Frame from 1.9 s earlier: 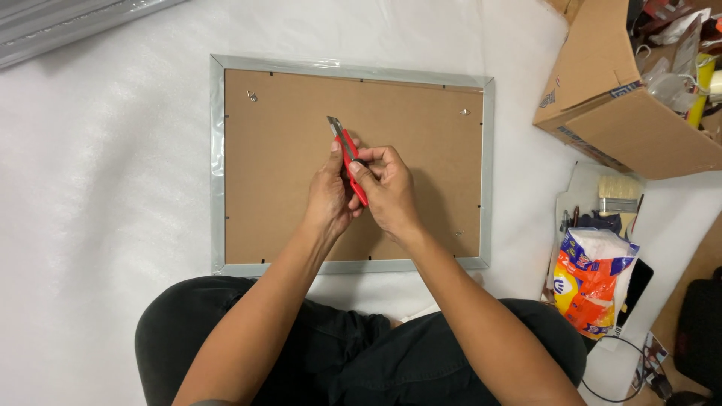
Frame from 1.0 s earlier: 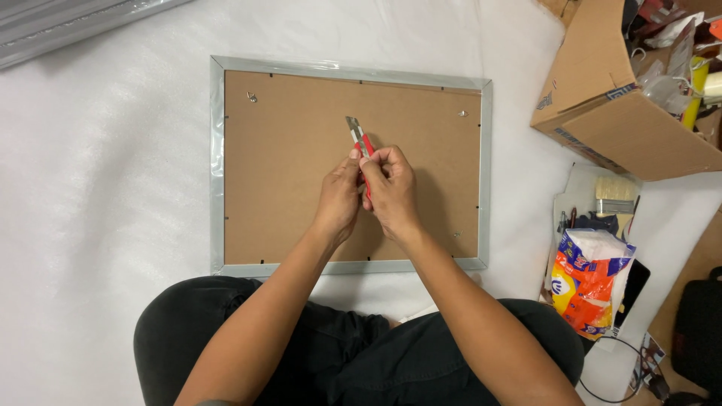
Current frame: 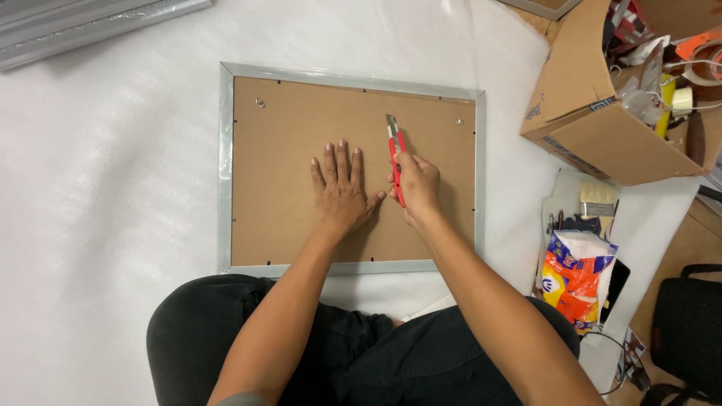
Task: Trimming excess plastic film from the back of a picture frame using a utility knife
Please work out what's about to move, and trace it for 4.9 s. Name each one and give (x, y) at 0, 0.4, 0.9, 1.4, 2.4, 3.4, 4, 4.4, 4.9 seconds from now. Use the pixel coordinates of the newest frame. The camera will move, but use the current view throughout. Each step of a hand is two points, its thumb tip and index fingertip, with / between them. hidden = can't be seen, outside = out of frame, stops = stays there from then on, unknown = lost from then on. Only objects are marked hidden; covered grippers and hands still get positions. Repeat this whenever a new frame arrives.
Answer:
red utility knife: (397, 159) (391, 162) (371, 156) (363, 154) (388, 150) (376, 144) (366, 123) (366, 123) (377, 82)
left hand: (383, 194)/(356, 149) (378, 165)/(388, 151) (361, 150)/(372, 140) (353, 148)/(366, 136) (293, 119)/(355, 115) (364, 196)/(350, 139) unknown
right hand: (397, 158)/(395, 152) (399, 160)/(408, 157) (384, 163)/(386, 151) (377, 177)/(376, 161) (389, 147)/(394, 144) (379, 129)/(375, 136) (369, 108)/(364, 114) (367, 105)/(361, 116) (366, 91)/(380, 94)

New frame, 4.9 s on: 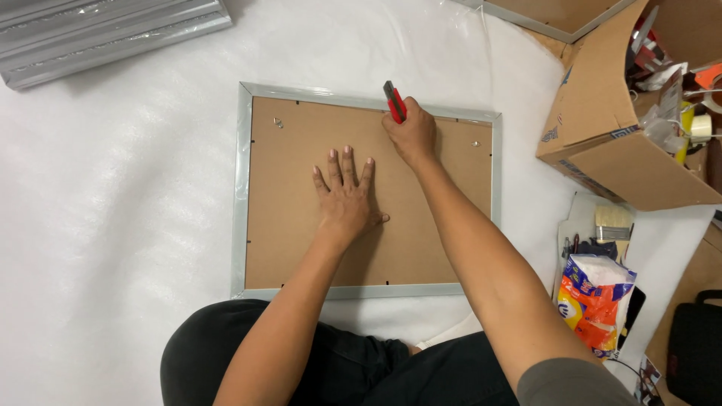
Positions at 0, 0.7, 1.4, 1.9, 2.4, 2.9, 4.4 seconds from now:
red utility knife: (397, 107) (397, 109) (395, 109) (396, 109) (395, 107) (401, 104) (462, 130)
left hand: (384, 222)/(369, 160) (386, 220)/(368, 161) (387, 220)/(369, 161) (386, 220)/(368, 160) (386, 220)/(368, 160) (386, 219)/(369, 159) (398, 211)/(374, 160)
right hand: (385, 116)/(399, 119) (387, 113)/(401, 120) (387, 113)/(400, 119) (388, 111)/(400, 119) (389, 109)/(400, 117) (392, 114)/(403, 116) (457, 139)/(460, 133)

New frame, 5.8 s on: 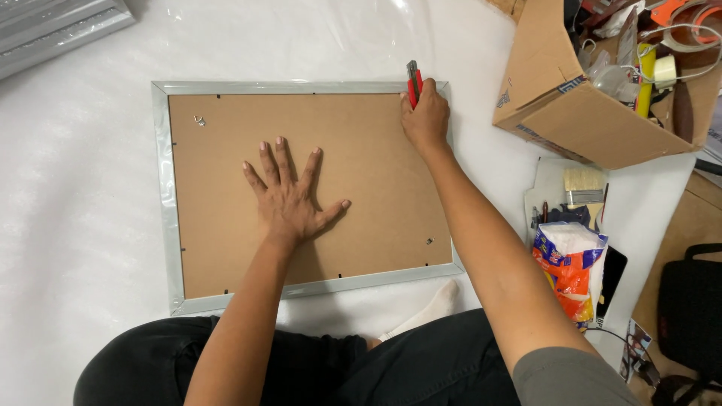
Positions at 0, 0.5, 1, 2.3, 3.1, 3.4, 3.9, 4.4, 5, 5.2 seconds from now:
red utility knife: (415, 89) (416, 88) (315, 143) (223, 142) (221, 99) (222, 99) (225, 95) (319, 148) (392, 242) (361, 252)
left hand: (345, 205)/(317, 152) (345, 206)/(317, 153) (282, 203)/(254, 168) (248, 213)/(219, 172) (260, 217)/(222, 170) (261, 217)/(221, 169) (257, 218)/(221, 170) (208, 190)/(167, 161) (206, 208)/(181, 213) (195, 203)/(176, 209)
right hand: (404, 95)/(418, 96) (403, 96)/(418, 96) (311, 120)/(311, 127) (214, 115)/(219, 126) (218, 106)/(233, 107) (221, 108)/(236, 105) (225, 105)/(238, 104) (315, 164)/(323, 147) (391, 264)/(392, 237) (362, 276)/(360, 248)

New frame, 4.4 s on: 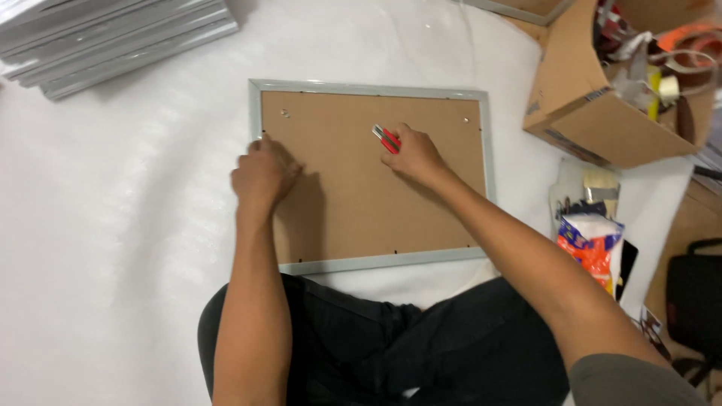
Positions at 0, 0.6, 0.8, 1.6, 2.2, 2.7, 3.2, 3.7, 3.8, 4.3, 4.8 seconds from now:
red utility knife: (390, 141) (459, 215) (434, 222) (382, 169) (284, 138) (274, 133) (347, 199) (358, 231) (358, 232) (346, 235) (299, 233)
left hand: (298, 171)/(264, 145) (291, 187)/(266, 192) (282, 182)/(262, 188) (266, 142)/(240, 140) (267, 149)/(243, 142) (265, 152)/(244, 141) (254, 131)/(242, 138) (251, 130)/(239, 138) (247, 132)/(235, 140) (258, 234)/(228, 196) (269, 247)/(248, 205)
right hand: (387, 154)/(392, 141) (460, 232)/(457, 213) (437, 240)/(431, 220) (376, 177)/(372, 155) (287, 147)/(280, 132) (276, 143)/(271, 138) (340, 209)/(341, 195) (356, 243)/(353, 223) (356, 243)/(353, 225) (346, 249)/(336, 227) (296, 242)/(292, 223)

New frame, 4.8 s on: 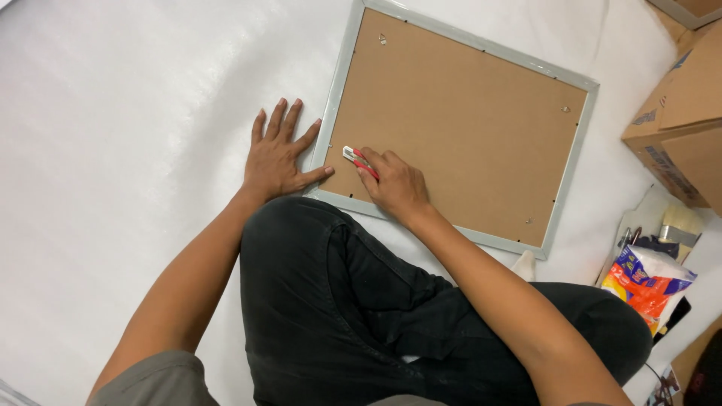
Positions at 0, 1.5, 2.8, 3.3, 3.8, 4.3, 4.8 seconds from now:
red utility knife: (365, 166) (392, 175) (383, 184) (363, 197) (358, 197) (416, 180) (481, 196)
left hand: (333, 170)/(322, 123) (332, 145)/(313, 133) (351, 161)/(342, 135) (351, 162)/(302, 117) (350, 157)/(314, 136) (359, 158)/(331, 117) (426, 235)/(449, 180)
right hand: (361, 173)/(361, 153) (380, 183)/(391, 177) (368, 191)/(381, 180) (357, 205)/(363, 190) (359, 204)/(361, 186) (407, 190)/(413, 178) (475, 200)/(480, 194)

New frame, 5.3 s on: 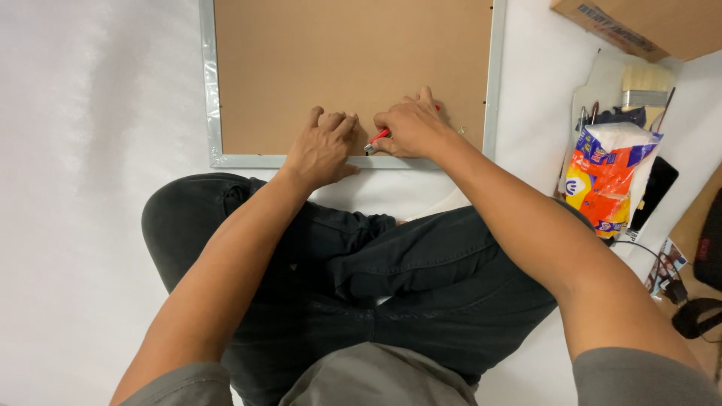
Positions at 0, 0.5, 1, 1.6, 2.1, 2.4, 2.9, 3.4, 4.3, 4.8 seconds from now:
red utility knife: (387, 133) (390, 140) (479, 92) (500, 93) (482, 78) (479, 94) (473, 113) (465, 118) (588, 36) (532, 36)
left hand: (354, 170)/(353, 126) (354, 171)/(353, 128) (363, 164)/(358, 142) (352, 155)/(353, 135) (348, 146)/(345, 131) (348, 146)/(343, 135) (418, 142)/(410, 112) (415, 130)/(408, 123) (436, 158)/(442, 138) (438, 155)/(440, 139)
right hand: (380, 143)/(387, 134) (375, 148)/(383, 138) (471, 112)/(486, 100) (490, 97)/(489, 105) (475, 86)/(479, 87) (476, 105)/(478, 98) (457, 131)/(473, 124) (450, 131)/(452, 122) outside (566, 9)/(542, 11)

